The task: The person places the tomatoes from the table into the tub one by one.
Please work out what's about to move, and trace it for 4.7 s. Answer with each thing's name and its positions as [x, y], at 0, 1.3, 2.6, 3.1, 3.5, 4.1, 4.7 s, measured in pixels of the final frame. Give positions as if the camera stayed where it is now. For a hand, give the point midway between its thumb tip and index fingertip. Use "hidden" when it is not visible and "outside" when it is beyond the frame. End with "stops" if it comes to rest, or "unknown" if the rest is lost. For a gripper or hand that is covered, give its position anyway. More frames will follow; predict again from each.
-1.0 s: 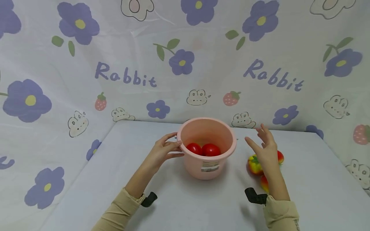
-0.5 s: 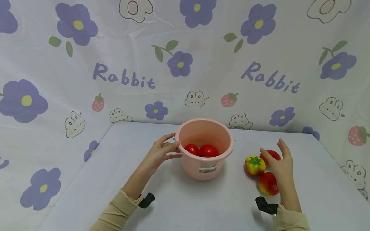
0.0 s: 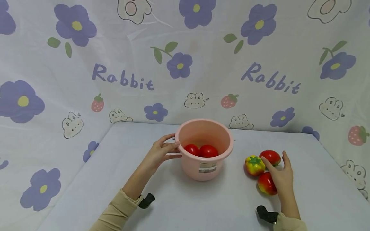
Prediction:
red and yellow tomato: [270, 158] [269, 153] [268, 156] [267, 154] [269, 150] [268, 137] [255, 120]
red and yellow tomato: [255, 166] [242, 161] [231, 161] stops
red and yellow tomato: [268, 184] [262, 167] [257, 167] stops
right hand: [270, 151] [271, 142] [268, 147] [269, 146] [271, 142] [270, 129] [257, 114]

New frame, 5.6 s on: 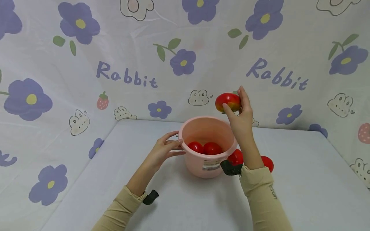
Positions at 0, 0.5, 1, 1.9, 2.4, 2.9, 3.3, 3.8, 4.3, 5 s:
red and yellow tomato: [228, 103] [209, 104] [198, 149] stops
right hand: [231, 98] [212, 97] [211, 98] [224, 108] [234, 116] [240, 124] [242, 127] [242, 132] [236, 140] [235, 141]

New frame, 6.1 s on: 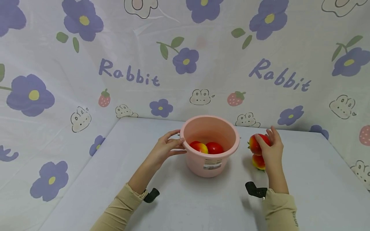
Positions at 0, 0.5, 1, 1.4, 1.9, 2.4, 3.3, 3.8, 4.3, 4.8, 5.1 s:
red and yellow tomato: [260, 144] [257, 130] [247, 118] [233, 109] [210, 108] [192, 124] [207, 136] stops
red and yellow tomato: [260, 162] [260, 162] [260, 162] [260, 162] [260, 162] [260, 162] [260, 162] [260, 162] [260, 162] [258, 158] [259, 151]
right hand: [261, 128] [260, 115] [250, 103] [236, 95] [213, 94] [197, 100] [232, 113] [251, 123] [266, 140] [263, 143] [265, 137]

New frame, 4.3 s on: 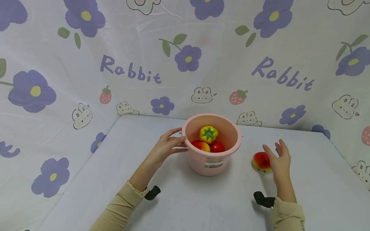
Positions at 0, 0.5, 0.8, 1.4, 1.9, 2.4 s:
red and yellow tomato: [262, 161] [264, 158] [266, 152] [263, 137] [253, 123] [235, 119]
right hand: [268, 139] [265, 142] [267, 136] [265, 121] [252, 107] [235, 104]

